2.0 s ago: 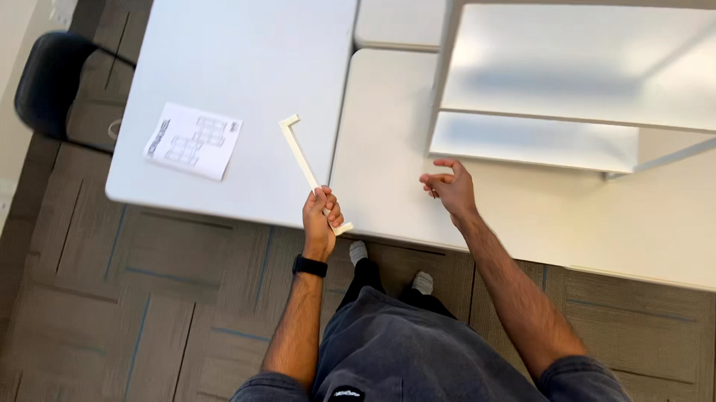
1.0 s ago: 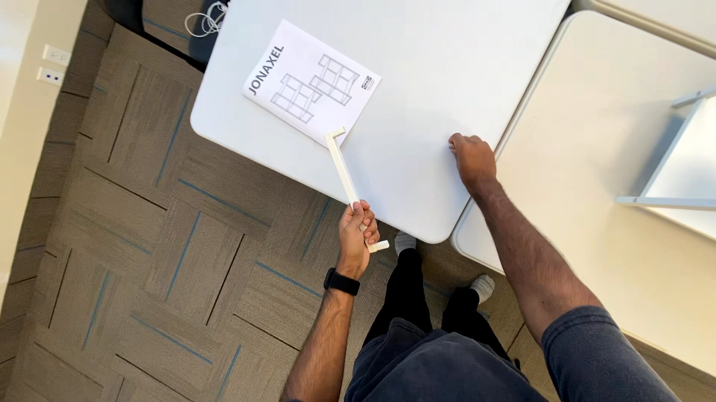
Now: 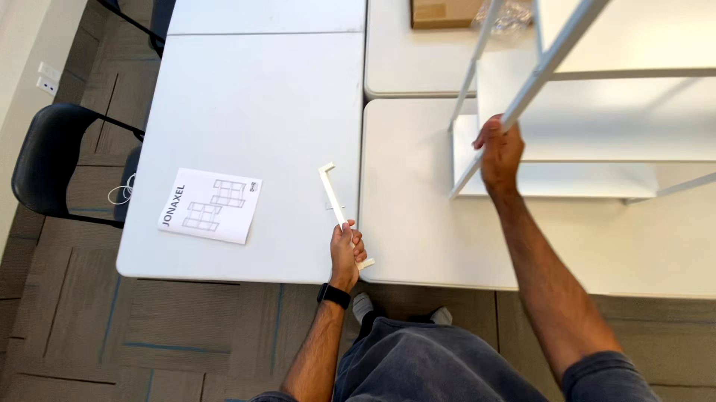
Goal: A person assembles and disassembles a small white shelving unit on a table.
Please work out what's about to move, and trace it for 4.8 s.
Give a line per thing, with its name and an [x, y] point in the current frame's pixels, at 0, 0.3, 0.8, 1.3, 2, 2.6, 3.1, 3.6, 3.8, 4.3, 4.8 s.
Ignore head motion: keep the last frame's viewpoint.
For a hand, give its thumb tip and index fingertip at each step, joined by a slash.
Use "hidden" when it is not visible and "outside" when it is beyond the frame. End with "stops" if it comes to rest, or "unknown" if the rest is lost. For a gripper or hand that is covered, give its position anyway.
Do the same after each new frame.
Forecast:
white shelving unit: [599, 112] [618, 103] [640, 97] [692, 85] [687, 95] [684, 98] [683, 97] [678, 93] [674, 94] [642, 101] [627, 107]
white crossbar with end pegs: [339, 217] [392, 234] [413, 176] [454, 128] [464, 126] [466, 122] [469, 124] [466, 128] [465, 130] [454, 138] [454, 137]
left hand: [344, 222]/[354, 223] [375, 230]/[382, 231] [411, 191]/[417, 194] [449, 153]/[456, 157] [460, 154]/[468, 158] [459, 150]/[467, 153] [461, 151]/[471, 154] [459, 155]/[469, 157] [462, 154]/[466, 156] [458, 167]/[455, 168] [458, 169]/[444, 172]
right hand: [495, 118]/[483, 131] [488, 108]/[475, 133] [553, 79]/[524, 114] outside/[660, 74] outside/[682, 74] outside/[684, 87] outside/[685, 90] outside/[666, 95] outside/[664, 97] [606, 83]/[569, 121] [569, 95]/[542, 130]

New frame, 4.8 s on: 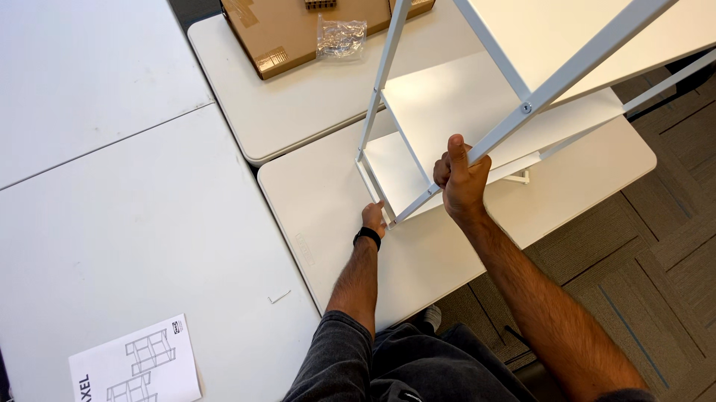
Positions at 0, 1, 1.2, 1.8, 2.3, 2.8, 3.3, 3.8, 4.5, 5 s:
white shelving unit: [498, 106] [512, 117] [512, 117] [512, 117] [512, 117] [512, 117] [492, 128] [498, 127] [505, 120] [520, 98]
white crossbar with end pegs: [374, 194] [415, 198] hidden hidden hidden hidden hidden hidden hidden hidden
white crossbar with end pegs: [509, 178] [509, 178] [509, 178] [509, 178] [510, 198] [533, 203] [547, 187] [561, 183] [572, 127] [513, 135]
left hand: [383, 199]/[371, 204] [394, 245]/[397, 242] [421, 245]/[423, 241] [494, 238]/[493, 235] [523, 210]/[524, 206] [664, 101]/[636, 80] [641, 81]/[626, 107] [636, 81]/[638, 108] [643, 71]/[647, 99] [667, 54]/[680, 84]
right hand: [461, 134]/[453, 171] [463, 183]/[469, 179] [506, 197]/[507, 193] [515, 203]/[504, 190] [528, 212]/[528, 205] [554, 211]/[546, 203] [567, 194]/[557, 181] [579, 183]/[572, 180] [576, 148]/[569, 139] [513, 143]/[504, 143]

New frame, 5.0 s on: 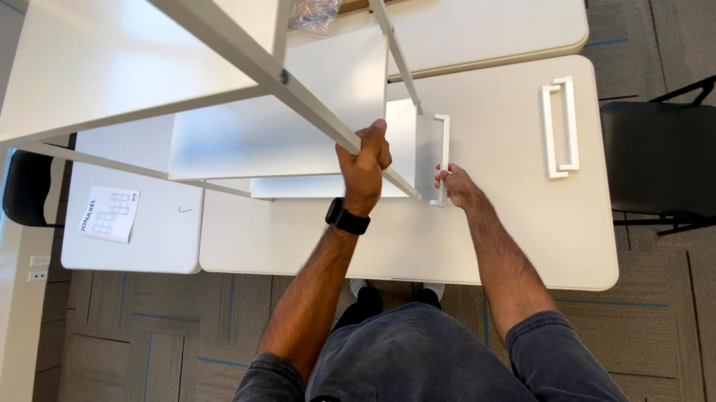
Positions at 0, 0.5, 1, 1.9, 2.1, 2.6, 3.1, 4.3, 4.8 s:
white shelving unit: [280, 117] [261, 112] [255, 108] [276, 108] [284, 118] [291, 120] [288, 122] [292, 119] [295, 125]
white crossbar with end pegs: [445, 160] [423, 153] stops
left hand: [376, 120]/[379, 161] [337, 116]/[344, 154] [323, 112]/[333, 144] [380, 108]/[384, 144] [402, 114]/[404, 150] [410, 117]/[410, 153] [410, 118]/[412, 154] [414, 118]/[414, 155] [414, 123]/[416, 158]
right hand: [442, 168]/[439, 165] [424, 161]/[415, 158] [416, 160]/[406, 155] [406, 162]/[418, 157] [409, 166]/[423, 159] [411, 171]/[421, 163] [424, 199]/[416, 181] [415, 196]/[421, 191] [417, 197]/[422, 190]

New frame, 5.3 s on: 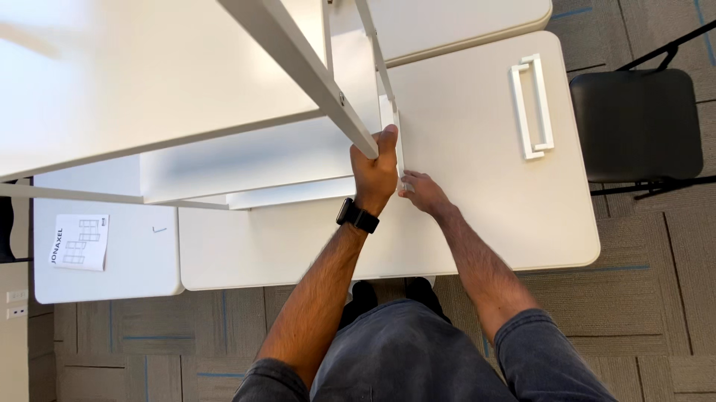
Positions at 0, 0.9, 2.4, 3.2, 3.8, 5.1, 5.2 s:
white shelving unit: [257, 140] [230, 147] [242, 112] stops
white crossbar with end pegs: [401, 152] hidden hidden hidden [405, 134] stops
white crossbar with end pegs: [521, 112] [521, 112] [521, 112] [521, 112] [521, 112] [491, 166] [494, 171]
white crossbar with end pegs: [543, 102] [543, 102] [543, 102] [543, 102] [543, 102] [502, 161] [506, 165]
left hand: [388, 128]/[394, 162] [111, 163]/[127, 185] [138, 137]/[155, 146] [167, 181]/[160, 184] [372, 229]/[376, 231] [425, 239]/[429, 242] [424, 240]/[427, 243]
right hand: [399, 192]/[401, 179] [377, 96]/[389, 135] [396, 44]/[392, 83] [396, 134]/[410, 121] [512, 167]/[520, 155] [482, 190]/[478, 195] [483, 191]/[484, 196]

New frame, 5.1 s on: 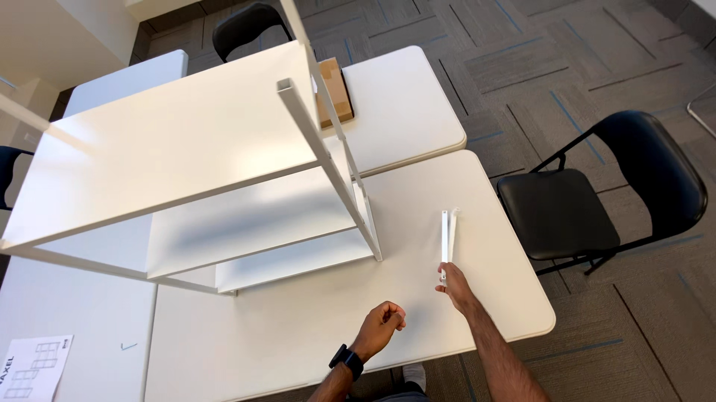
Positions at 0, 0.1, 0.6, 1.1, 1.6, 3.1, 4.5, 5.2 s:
white crossbar with end pegs: [444, 246] [447, 249] [421, 251] [291, 274] [92, 245] [137, 137] [142, 133] [122, 145]
white crossbar with end pegs: [452, 241] [455, 244] [438, 247] [338, 243] [136, 206] outside outside outside
left hand: [399, 315]/[403, 318] [398, 316]/[401, 319] [389, 305]/[391, 306] [319, 312]/[315, 284] [104, 247]/[139, 229] [137, 123]/[151, 142] [140, 121]/[161, 139] [110, 133]/[135, 142]
right hand: [442, 268]/[440, 273] [444, 268]/[445, 273] [425, 289]/[417, 297] [327, 328]/[329, 295] [229, 273]/[237, 234] [271, 10]/outside [303, 21]/outside [225, 30]/outside

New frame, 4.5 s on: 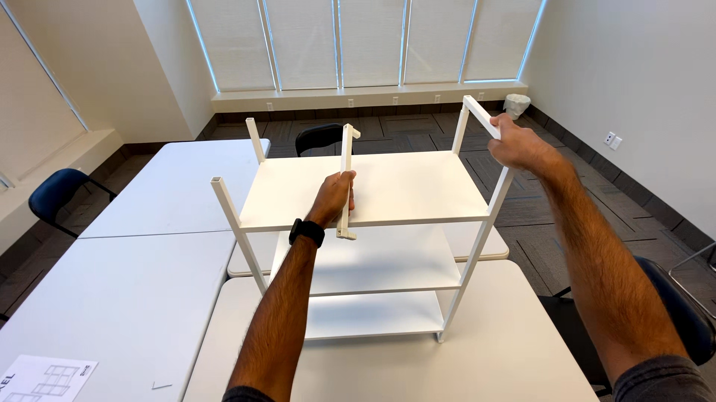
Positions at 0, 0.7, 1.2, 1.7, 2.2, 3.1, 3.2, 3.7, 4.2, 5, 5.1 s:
white crossbar with end pegs: [345, 181] [329, 185] [327, 187] stops
left hand: [352, 173]/[354, 188] [334, 175]/[339, 185] [332, 180]/[337, 190] [332, 180]/[337, 190] [331, 180]/[333, 193] stops
right hand: [494, 143]/[495, 123] [481, 137]/[492, 116] [493, 134]/[492, 122] [495, 133]/[495, 122] [487, 120]/[491, 128] [472, 114]/[470, 98] stops

